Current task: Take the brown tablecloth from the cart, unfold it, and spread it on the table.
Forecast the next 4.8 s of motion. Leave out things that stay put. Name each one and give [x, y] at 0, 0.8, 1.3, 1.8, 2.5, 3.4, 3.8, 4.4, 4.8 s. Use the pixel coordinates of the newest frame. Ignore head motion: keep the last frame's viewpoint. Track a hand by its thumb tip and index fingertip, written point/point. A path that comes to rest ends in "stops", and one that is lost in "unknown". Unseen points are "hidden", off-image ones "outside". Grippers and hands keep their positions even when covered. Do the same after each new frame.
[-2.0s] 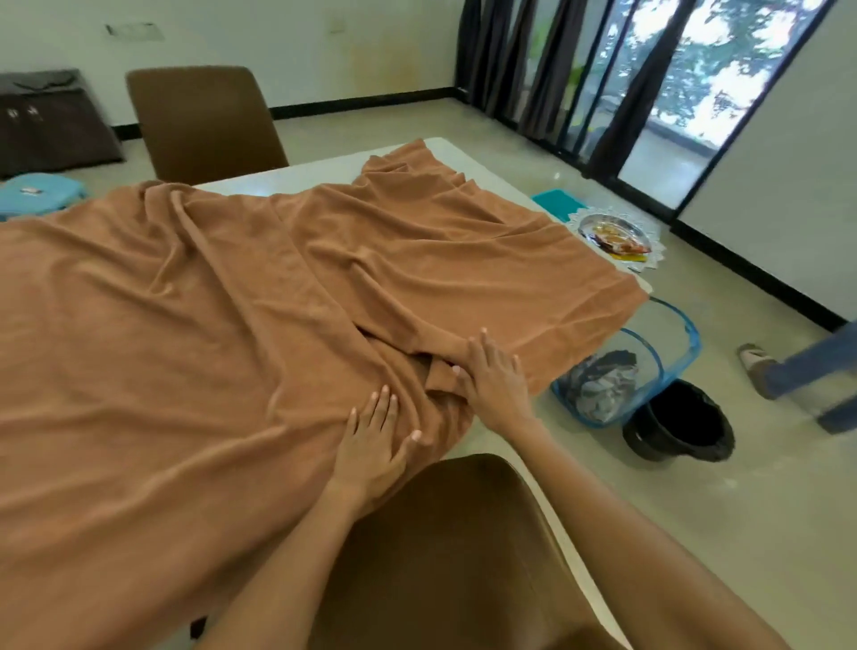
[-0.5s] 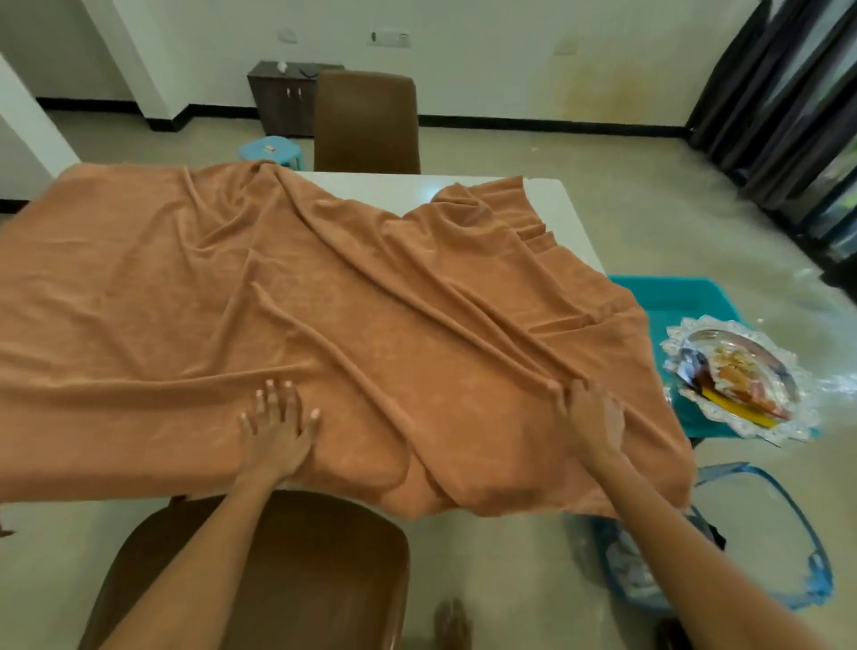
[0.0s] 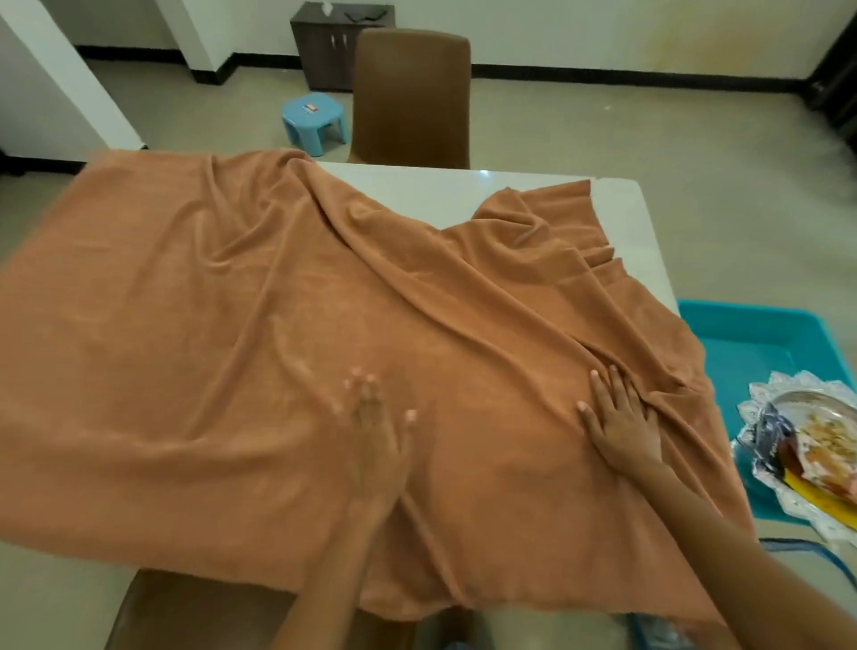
brown tablecloth: [348, 375] [419, 328] [428, 290] [420, 279] [446, 240] [418, 265] [436, 243] [448, 239] [439, 244]
left hand: [411, 412]/[373, 382] [527, 340]/[489, 329] [537, 311]/[501, 301] [531, 258]/[499, 242] [529, 224]/[507, 218] [527, 222]/[509, 217] [525, 222]/[509, 217] [526, 216]/[506, 221] [534, 217]/[515, 215]
right hand: [581, 402]/[600, 371] [591, 286]/[606, 262] [535, 217]/[548, 202] [556, 193]/[576, 191] [549, 166]/[558, 194] [544, 203]/[554, 203] [573, 212]/[585, 204] [563, 226]/[582, 219] [556, 198]/[572, 187]

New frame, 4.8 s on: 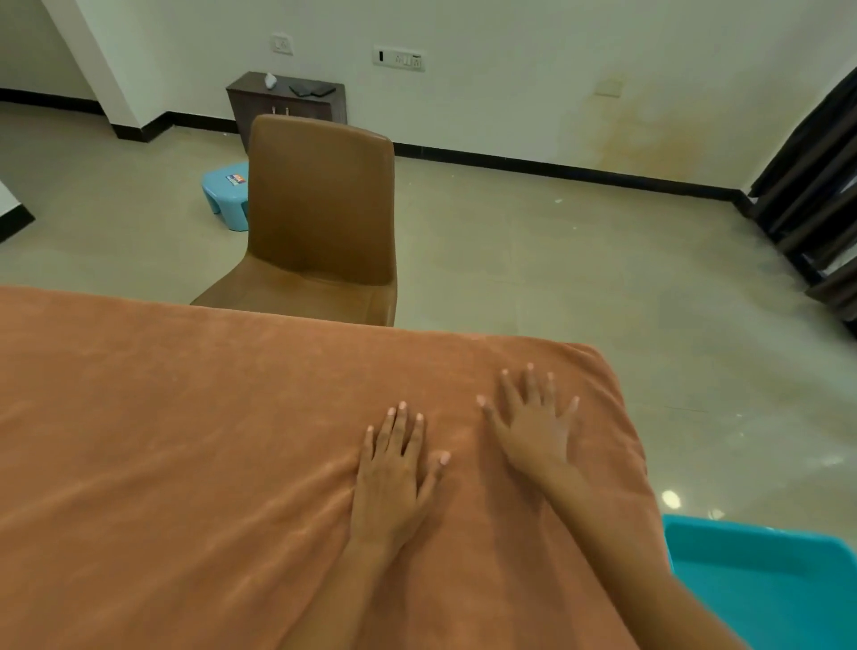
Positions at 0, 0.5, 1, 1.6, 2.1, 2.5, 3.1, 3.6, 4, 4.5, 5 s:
brown tablecloth: [281, 482] [276, 533] outside outside outside outside outside outside outside outside outside
left hand: [443, 448]/[421, 418] [452, 483]/[442, 445] outside outside outside unknown
right hand: [483, 399]/[510, 370] [554, 554]/[584, 511] outside outside outside outside outside outside outside outside outside

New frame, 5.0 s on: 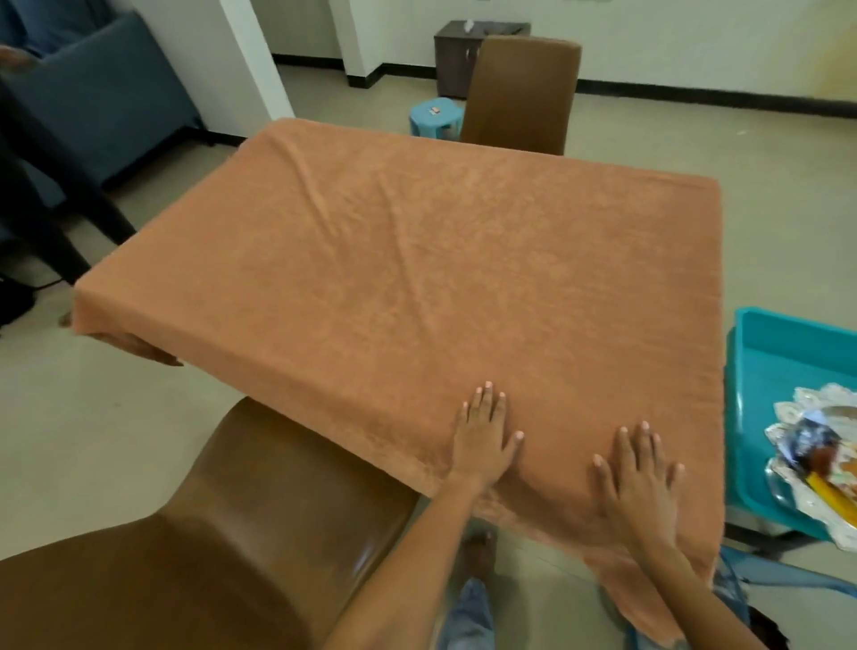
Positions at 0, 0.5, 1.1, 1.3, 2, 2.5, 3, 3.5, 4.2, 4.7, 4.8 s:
brown tablecloth: [428, 288] [424, 262] [424, 262] [424, 262] [83, 222] [164, 203] [163, 195] [163, 194] [172, 148] [234, 107] [244, 102]
left hand: [523, 420]/[496, 387] [342, 464]/[346, 454] outside outside [7, 277]/[49, 270] [113, 259]/[132, 250] [114, 262]/[133, 248] [108, 265]/[132, 258] [148, 151]/[173, 154] [211, 84]/[242, 99] [222, 80]/[252, 97]
right hand: [599, 453]/[625, 432] [403, 474]/[409, 472] outside outside [97, 287]/[116, 283] [133, 261]/[166, 253] [125, 249]/[162, 247] [122, 260]/[154, 253] [172, 162]/[191, 172] [254, 115]/[262, 116] [264, 109]/[275, 106]

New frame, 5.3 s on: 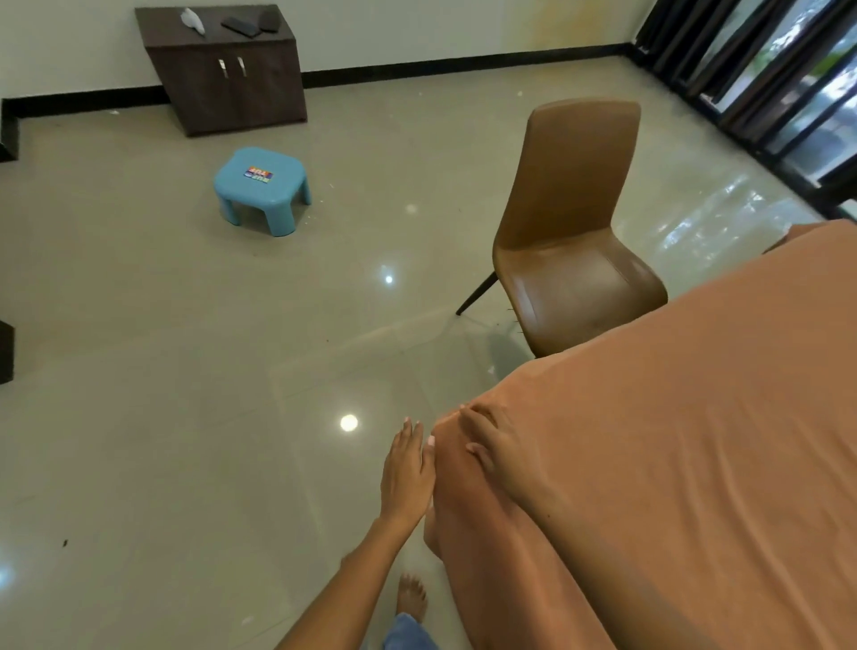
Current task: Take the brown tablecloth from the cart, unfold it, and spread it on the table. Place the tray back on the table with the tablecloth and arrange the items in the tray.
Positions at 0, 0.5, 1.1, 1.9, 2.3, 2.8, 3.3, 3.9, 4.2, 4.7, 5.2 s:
brown tablecloth: [696, 469] [685, 462] [707, 461] [696, 458] [756, 482] [834, 552] [660, 393] stops
left hand: [430, 438]/[418, 418] [453, 442]/[445, 412] [449, 428]/[446, 414] [481, 463]/[482, 437] [487, 465]/[478, 436] [532, 506]/[524, 473] outside outside outside outside outside
right hand: [469, 441]/[462, 413] [467, 421]/[461, 419] [510, 440]/[508, 438] [519, 465]/[540, 439] [525, 481]/[541, 457] [557, 573]/[575, 550] outside outside outside outside outside

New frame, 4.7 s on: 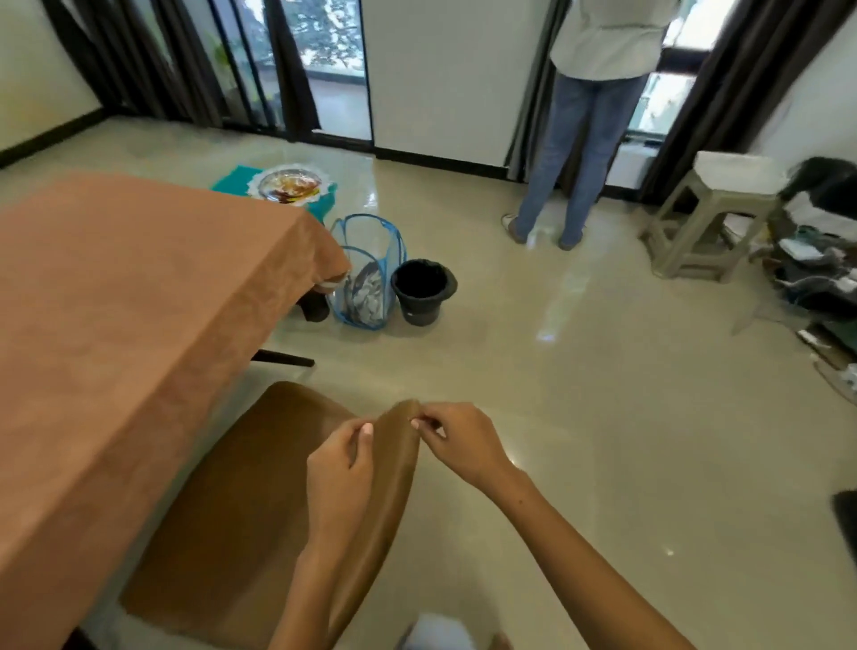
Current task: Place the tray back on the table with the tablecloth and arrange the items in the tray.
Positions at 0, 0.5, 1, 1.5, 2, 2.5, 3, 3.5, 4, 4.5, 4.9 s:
ornate silver tray: [289, 185] [289, 185] [289, 185] [289, 185] [289, 184] [282, 175] [236, 112] [130, 156] outside outside outside
bunch of nut shells: hidden hidden [286, 179] [286, 179] [286, 179] [274, 166] [222, 102] [103, 148] outside outside outside
orange-red snack packet: hidden [298, 189] [298, 189] [298, 189] [298, 189] [288, 172] [243, 105] [136, 140] outside outside outside
yellow snack packet: hidden [303, 196] [303, 196] [303, 196] [303, 196] [296, 180] [254, 114] [158, 155] outside outside outside
left hand: [369, 426]/[381, 422] [382, 267]/[383, 270] [349, 174]/[354, 173] [297, 154]/[302, 157] [253, 189]/[256, 196] [246, 186]/[245, 189] [191, 124]/[185, 124] [70, 186]/[65, 181] outside outside outside
right hand: [416, 419]/[415, 426] [417, 270]/[415, 276] [372, 173]/[375, 180] [326, 150]/[326, 155] [309, 167]/[313, 163] [304, 154]/[306, 152] [260, 91]/[256, 88] [152, 136]/[144, 133] outside outside outside

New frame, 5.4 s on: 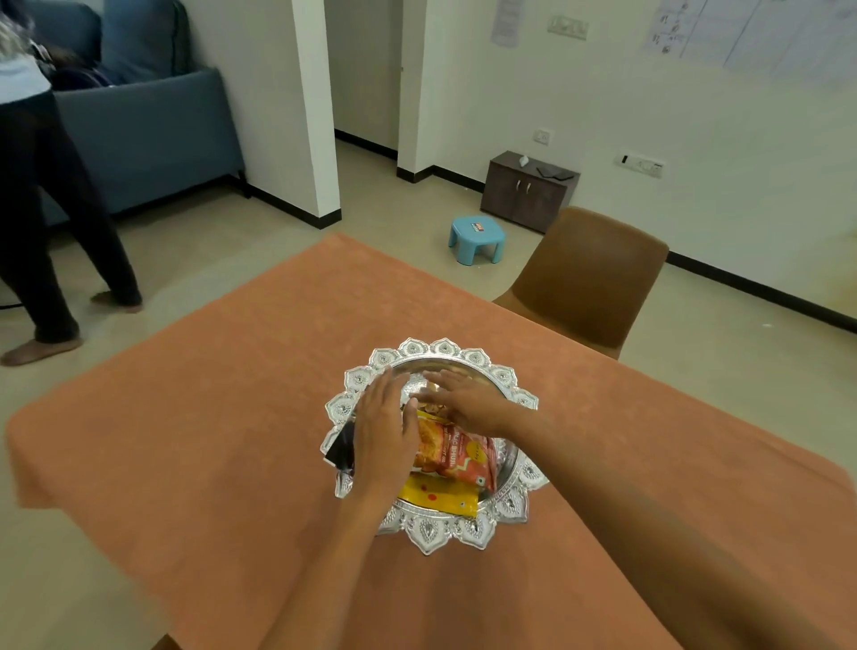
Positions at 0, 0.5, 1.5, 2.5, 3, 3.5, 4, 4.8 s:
bunch of nut shells: [441, 402] [436, 399] [393, 403] [400, 403] [416, 399] [390, 404] [411, 405] [404, 402]
orange-red snack packet: [453, 452] [453, 452] [453, 452] [453, 452] [453, 452] [453, 452] [453, 452] [451, 471]
left hand: [410, 396]/[409, 372] [405, 369]/[415, 353] [384, 380]/[408, 369] [387, 382]/[418, 371] [409, 377]/[434, 370] [379, 380]/[410, 371] [397, 383]/[427, 377] [398, 382]/[423, 373]
right hand: [446, 405]/[415, 390] [459, 410]/[450, 407] [478, 371]/[459, 361] [444, 377]/[439, 374] [453, 365]/[439, 363] [473, 426]/[447, 413] [462, 383]/[452, 378] [485, 450]/[461, 448]

